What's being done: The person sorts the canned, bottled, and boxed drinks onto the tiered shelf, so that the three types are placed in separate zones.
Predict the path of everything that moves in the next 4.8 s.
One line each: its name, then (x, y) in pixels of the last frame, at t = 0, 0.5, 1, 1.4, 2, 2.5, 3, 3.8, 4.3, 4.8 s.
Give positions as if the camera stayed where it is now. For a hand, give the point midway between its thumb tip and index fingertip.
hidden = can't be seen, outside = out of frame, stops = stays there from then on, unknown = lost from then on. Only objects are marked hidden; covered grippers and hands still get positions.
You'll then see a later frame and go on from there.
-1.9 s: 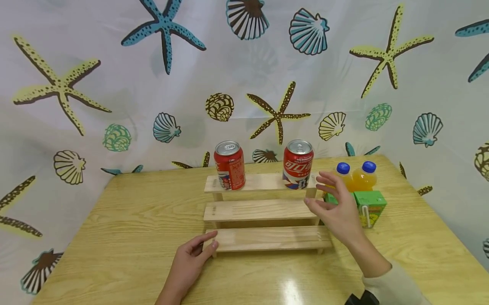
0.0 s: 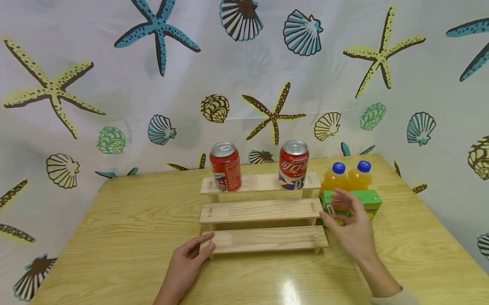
right hand: (307, 196) (324, 191) (335, 189) (337, 189) (339, 191) (341, 191) (341, 191) (340, 194) (341, 193) (344, 189)

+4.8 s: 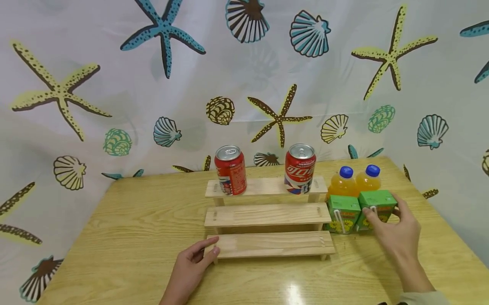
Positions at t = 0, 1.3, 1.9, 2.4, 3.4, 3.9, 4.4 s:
green drink carton: (375, 210) (385, 213) (378, 212) (373, 213) (357, 216) (346, 217) (334, 216)
right hand: (352, 194) (361, 196) (356, 194) (350, 195) (337, 197) (325, 199) (314, 198)

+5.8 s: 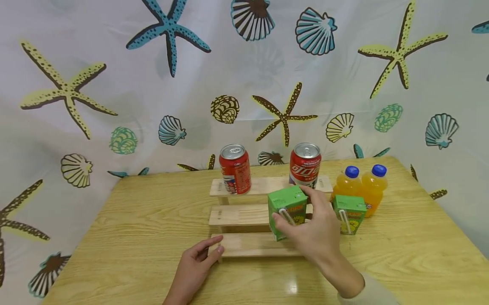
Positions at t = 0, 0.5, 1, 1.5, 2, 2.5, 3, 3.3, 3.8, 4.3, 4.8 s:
green drink carton: (287, 212) (270, 206) (256, 204) (248, 200) (243, 199) (239, 199) stops
right hand: (269, 195) (253, 190) (239, 188) (232, 186) (229, 185) (224, 186) (225, 186) (227, 186) (233, 187) (240, 192) (248, 191)

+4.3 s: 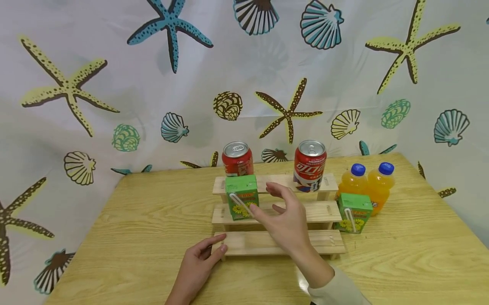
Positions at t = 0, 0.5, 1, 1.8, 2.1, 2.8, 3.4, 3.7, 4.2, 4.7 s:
right hand: (243, 190) (251, 189) (262, 185) (273, 183) (285, 181) (291, 182) (307, 180) (317, 180) (323, 182) (324, 184)

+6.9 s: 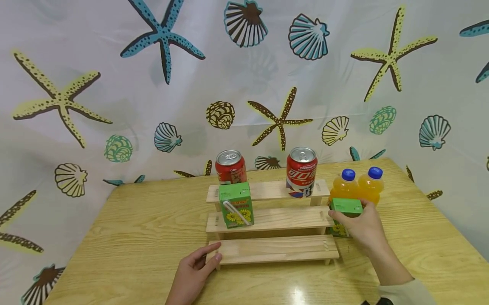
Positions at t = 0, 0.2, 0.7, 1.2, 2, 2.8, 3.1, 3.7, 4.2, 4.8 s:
green drink carton: (345, 217) (346, 217) (346, 217) (348, 216) (351, 212) (355, 208) (355, 204) (340, 204) (326, 205) (315, 204)
right hand: (319, 199) (317, 200) (321, 200) (322, 199) (325, 195) (331, 188) (330, 184) (317, 186) (304, 186) (294, 185)

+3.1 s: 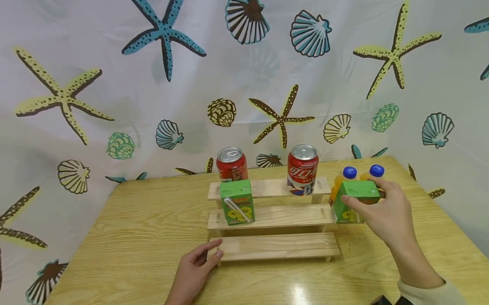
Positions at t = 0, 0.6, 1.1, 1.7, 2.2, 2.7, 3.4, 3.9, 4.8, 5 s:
green drink carton: (356, 202) (341, 201) (327, 203) (316, 202) (310, 202) stops
right hand: (331, 182) (318, 183) (305, 184) (295, 183) (290, 182) (287, 182) (290, 189) (298, 187) (309, 182) (312, 181)

